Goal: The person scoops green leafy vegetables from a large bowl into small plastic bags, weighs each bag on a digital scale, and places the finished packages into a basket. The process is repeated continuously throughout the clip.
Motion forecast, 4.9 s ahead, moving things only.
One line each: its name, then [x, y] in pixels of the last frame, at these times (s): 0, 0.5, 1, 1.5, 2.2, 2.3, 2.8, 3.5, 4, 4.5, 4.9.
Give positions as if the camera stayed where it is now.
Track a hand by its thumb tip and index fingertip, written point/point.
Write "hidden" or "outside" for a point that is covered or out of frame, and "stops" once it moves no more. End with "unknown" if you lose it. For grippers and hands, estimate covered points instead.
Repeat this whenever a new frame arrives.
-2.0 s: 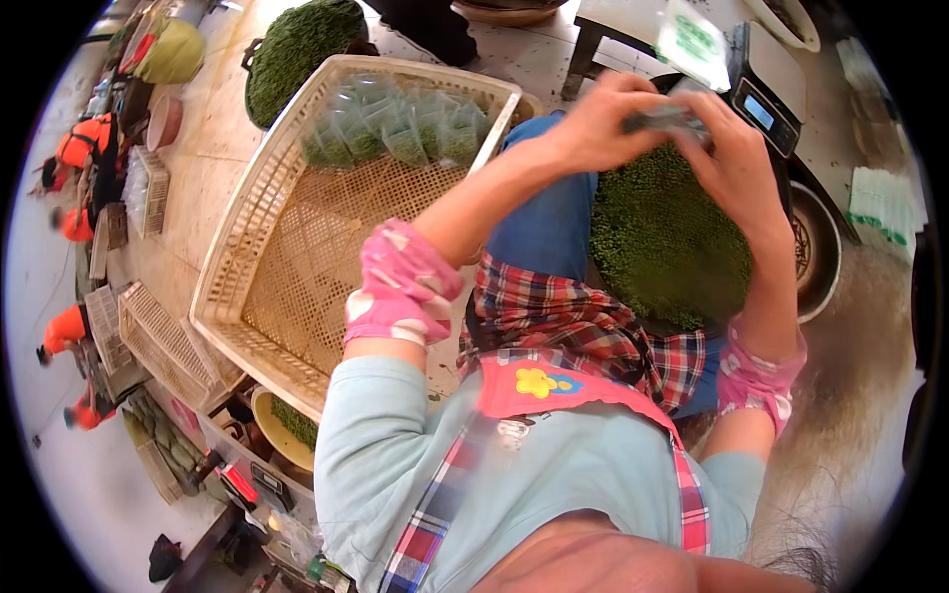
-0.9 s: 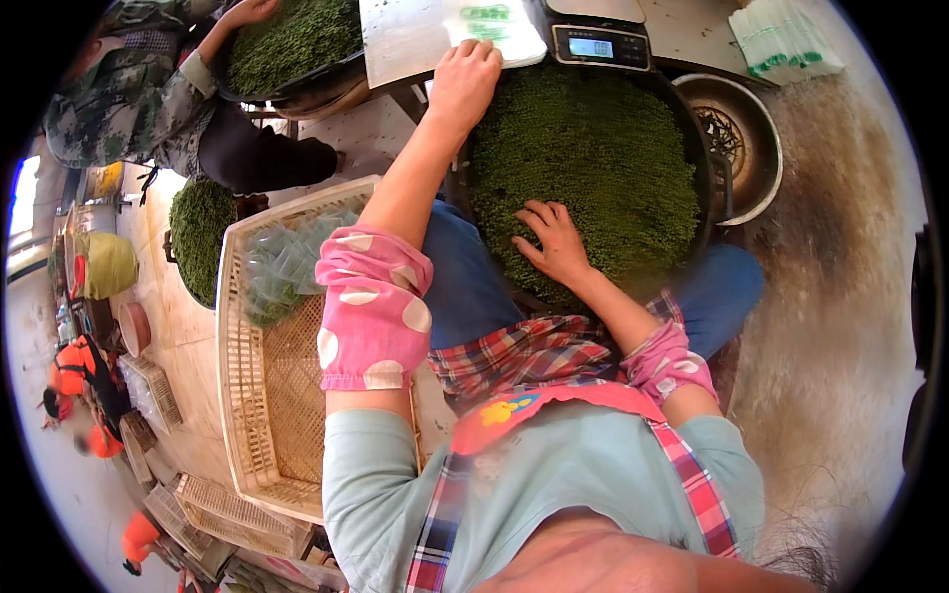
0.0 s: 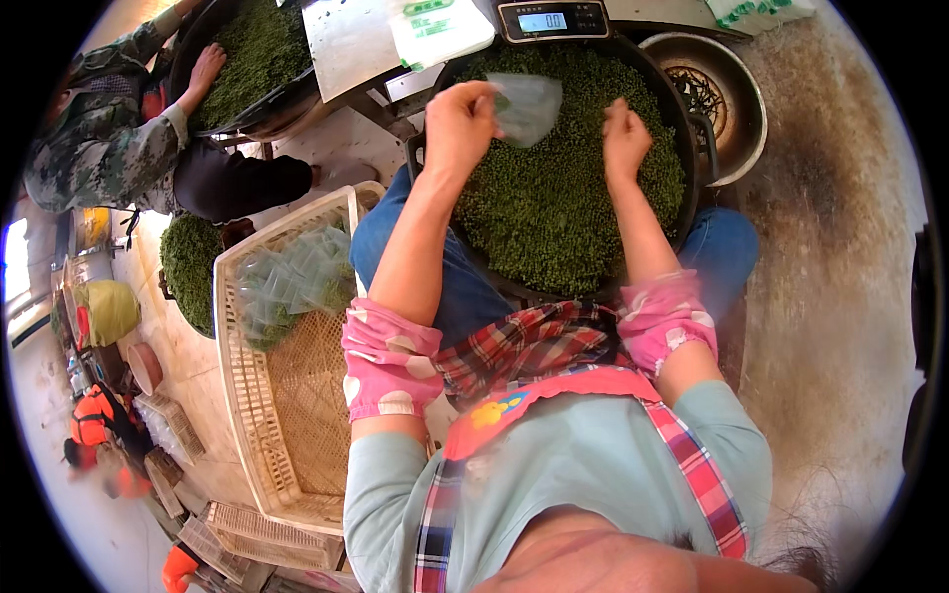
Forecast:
small clear plastic bag: [523, 107] [528, 80] [531, 92] [544, 109] [544, 102] [541, 95] [523, 93] [522, 98] [522, 90] [532, 94] [612, 25]
handful of green vegetable sprigs: hidden hidden [585, 155] [593, 97] [560, 101] [567, 101] [568, 111] [568, 113] [569, 102] hidden hidden
left hand: [492, 100]/[498, 93] [509, 94]/[510, 78] [513, 102]/[528, 88] [538, 124]/[544, 108] [531, 115]/[539, 91] [535, 121]/[544, 93] [537, 128]/[548, 98] [544, 135]/[557, 107] [546, 121]/[562, 92] [547, 125]/[563, 96] [504, 56]/[490, 34]
right hand: [611, 102]/[602, 113] [510, 219]/[512, 178] [570, 154]/[577, 138] [603, 60]/[581, 61] [565, 117]/[569, 82] [564, 111]/[574, 78] [564, 123]/[573, 97] [536, 116]/[544, 105] [542, 102]/[556, 90] [557, 148]/[547, 125] [606, 46]/[596, 28]

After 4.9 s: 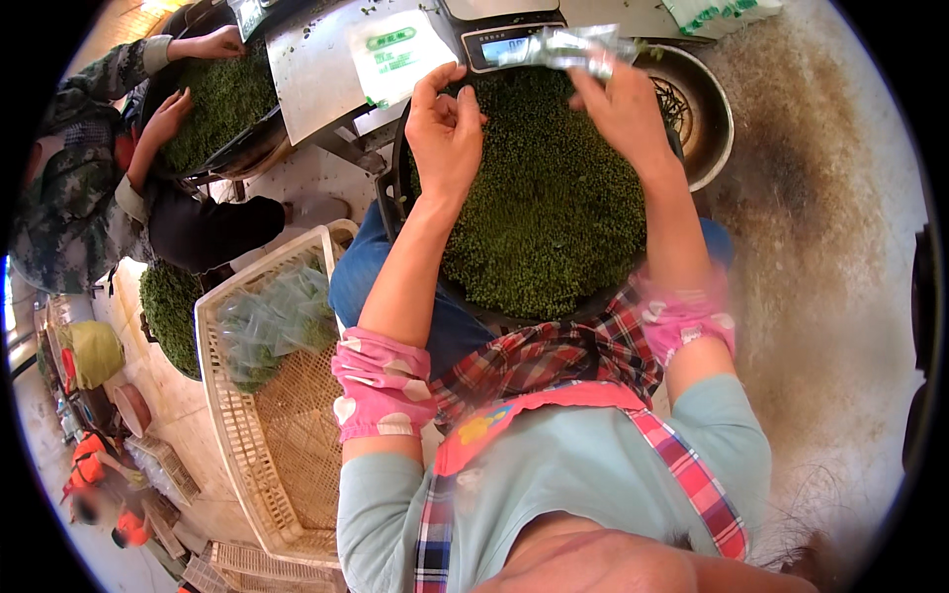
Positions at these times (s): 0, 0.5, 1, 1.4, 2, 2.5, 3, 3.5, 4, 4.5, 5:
small clear plastic bag: [575, 49] [517, 10] stops
small green vegetable sprig: hidden hidden hidden [532, 135] [532, 113] [523, 115] [525, 99] [479, 91] [534, 128] [529, 116] [523, 127]
left hand: [469, 88]/[454, 66] [509, 110]/[510, 90] [515, 137]/[512, 106] [508, 122]/[505, 110] [529, 133]/[524, 102] [510, 109]/[511, 102] [528, 112]/[519, 116] [475, 88]/[479, 99] [518, 133]/[516, 128] [514, 121]/[511, 118] [521, 130]/[519, 125]
right hand: [569, 69]/[559, 51] [524, 150]/[528, 128] [520, 152]/[520, 150] [519, 143]/[518, 125] [538, 111]/[531, 101] [536, 111]/[522, 104] [539, 97]/[529, 91] [552, 95]/[552, 84] [528, 22]/outside [546, 58]/[539, 37] [532, 127]/[524, 124]

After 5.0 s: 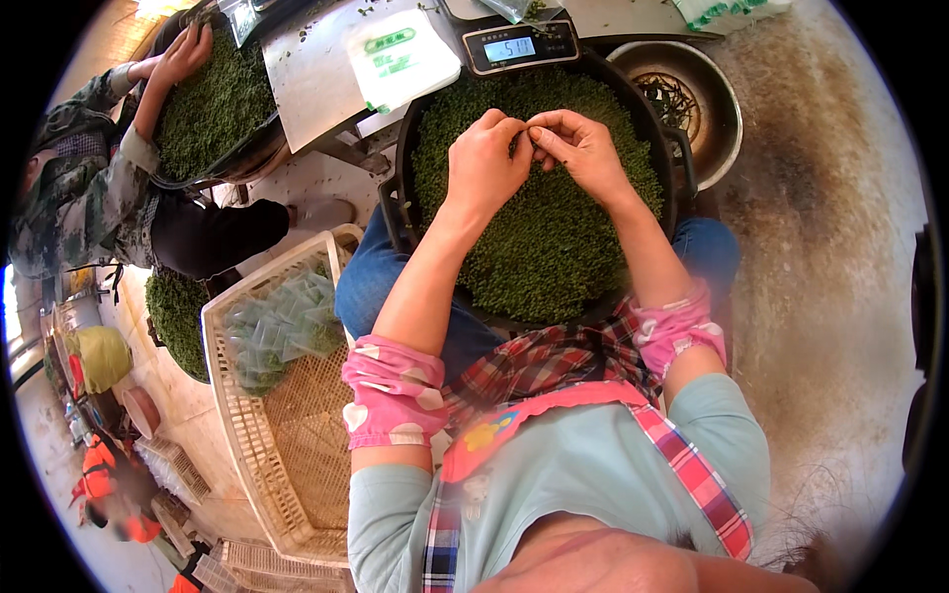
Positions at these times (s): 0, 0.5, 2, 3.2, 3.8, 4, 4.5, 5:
small clear plastic bag: [517, 7] [517, 7] [517, 7] [517, 7] outside [495, 43] [525, 139] [515, 156]
left hand: [525, 133]/[522, 129] [504, 127]/[500, 132] [508, 126]/[501, 131] [541, 151]/[526, 140] [534, 137]/[525, 110] [498, 100]/[450, 49] [537, 171]/[524, 145] [529, 184]/[513, 159]
right hand: [536, 130]/[528, 127] [535, 139]/[536, 135] [551, 167]/[550, 164] [600, 120]/[595, 114] outside [549, 54]/[522, 36] [544, 166]/[526, 155] [538, 189]/[517, 182]

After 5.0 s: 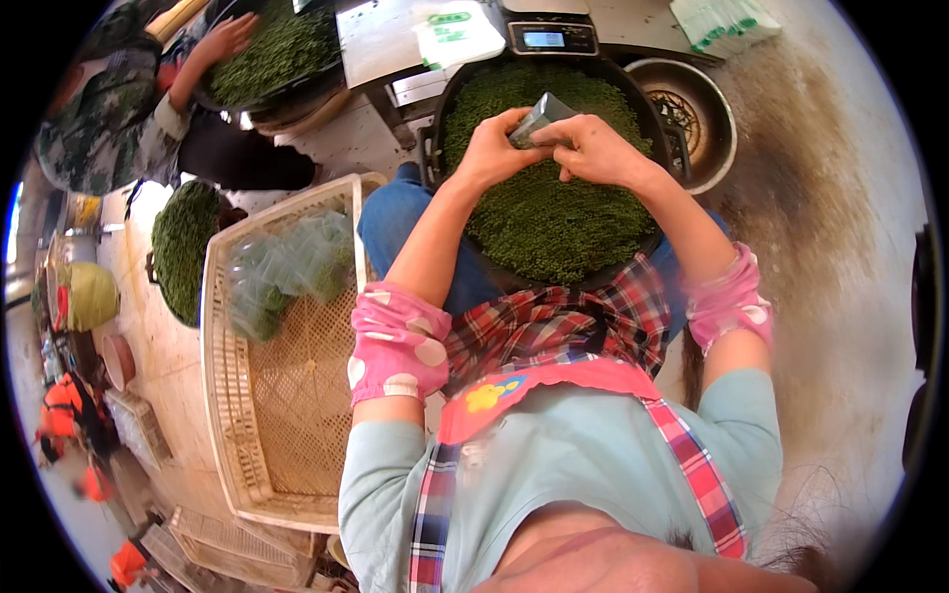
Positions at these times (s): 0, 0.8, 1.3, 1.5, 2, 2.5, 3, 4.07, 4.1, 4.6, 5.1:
small clear plastic bag: [540, 120] [326, 206] [290, 289] [278, 283] hidden hidden hidden hidden hidden hidden hidden
small clear plastic bag: hidden [450, 39] [450, 39] [450, 39] [449, 29] [452, 23] [528, 96] [542, 121] [542, 121] [540, 117] [543, 125]
handful of green vegetable sprigs: hidden hidden hidden hidden hidden hidden hidden [587, 105] [582, 101] [545, 102] [549, 114]
left hand: [548, 148]/[535, 129] [349, 210]/[335, 189] [295, 272]/[289, 309] [287, 273]/[272, 309] [442, 65]/[447, 43] [457, 48]/[460, 32] [508, 99]/[496, 97] [534, 125]/[541, 117] [535, 124]/[542, 116] [532, 123]/[533, 112] [534, 128]/[541, 113]
right hand: [556, 149]/[538, 143] [338, 207]/[319, 197] [485, 152]/[479, 147] [516, 160]/[520, 141] [491, 217]/[493, 186] [507, 181]/[514, 155] [512, 172]/[522, 153] [621, 87]/[587, 91] [627, 82]/[589, 83] [553, 117]/[556, 103] [557, 137]/[553, 117]

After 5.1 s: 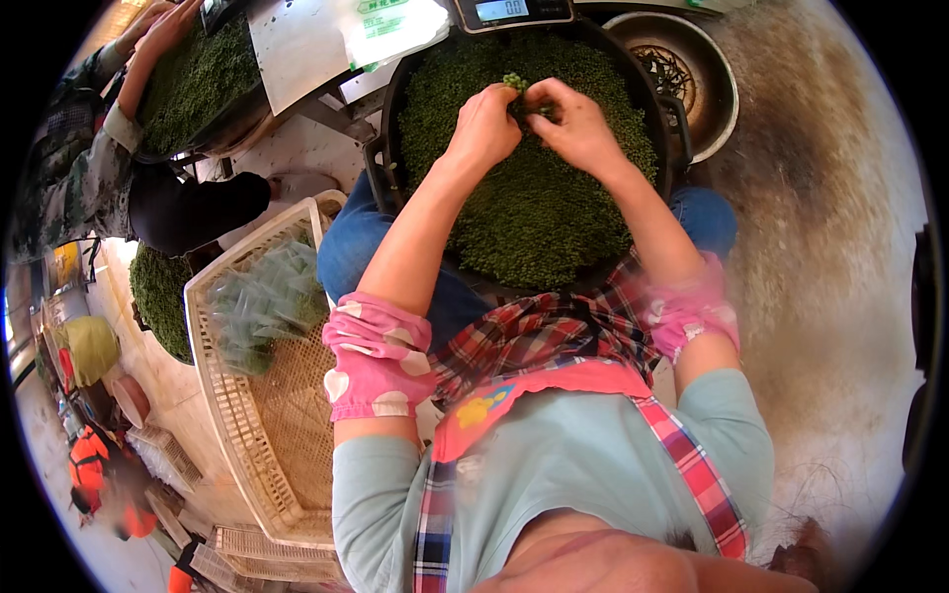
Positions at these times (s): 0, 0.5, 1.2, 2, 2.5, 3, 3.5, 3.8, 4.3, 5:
small clear plastic bag: [516, 104] [513, 101] outside outside stops
left hand: [506, 112]/[512, 92] [499, 113]/[508, 82] [454, 53]/[461, 34] [501, 119]/[511, 103] [503, 94]/[499, 82] [492, 95]/[490, 81] [489, 101]/[494, 92] [490, 103]/[494, 92] [486, 112]/[492, 104] [485, 122]/[493, 107]
right hand: [534, 121]/[528, 96] [526, 150]/[504, 121] outside [506, 162]/[501, 148] [524, 105]/[522, 97] [529, 8]/outside [511, 139]/[506, 132] outside [519, 123]/[525, 118] [523, 78]/[520, 71]

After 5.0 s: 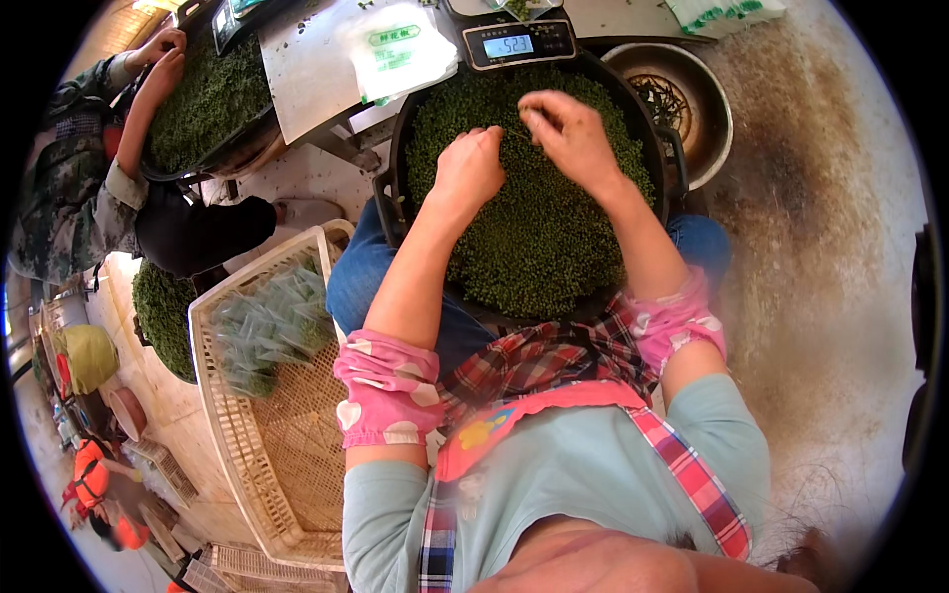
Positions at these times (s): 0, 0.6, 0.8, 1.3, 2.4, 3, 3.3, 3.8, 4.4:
small clear plastic bag: [519, 7] [519, 7] [519, 7] [519, 7] [519, 7] [503, 96] [506, 140] [307, 277] hidden
left hand: [489, 157]/[496, 141] [494, 168]/[492, 149] [495, 170]/[490, 154] [497, 173]/[492, 155] [501, 169]/[499, 152] [515, 125]/[488, 98] [522, 179]/[511, 151] [324, 280]/[310, 253] [313, 288]/[282, 277]
right hand: [527, 115]/[523, 107] [523, 168]/[518, 163] [522, 177]/[521, 178] [536, 87]/[537, 82] [518, 49]/[521, 37] [528, 122]/[521, 111] [517, 167]/[503, 166] [315, 279]/[283, 268] [502, 206]/[508, 178]

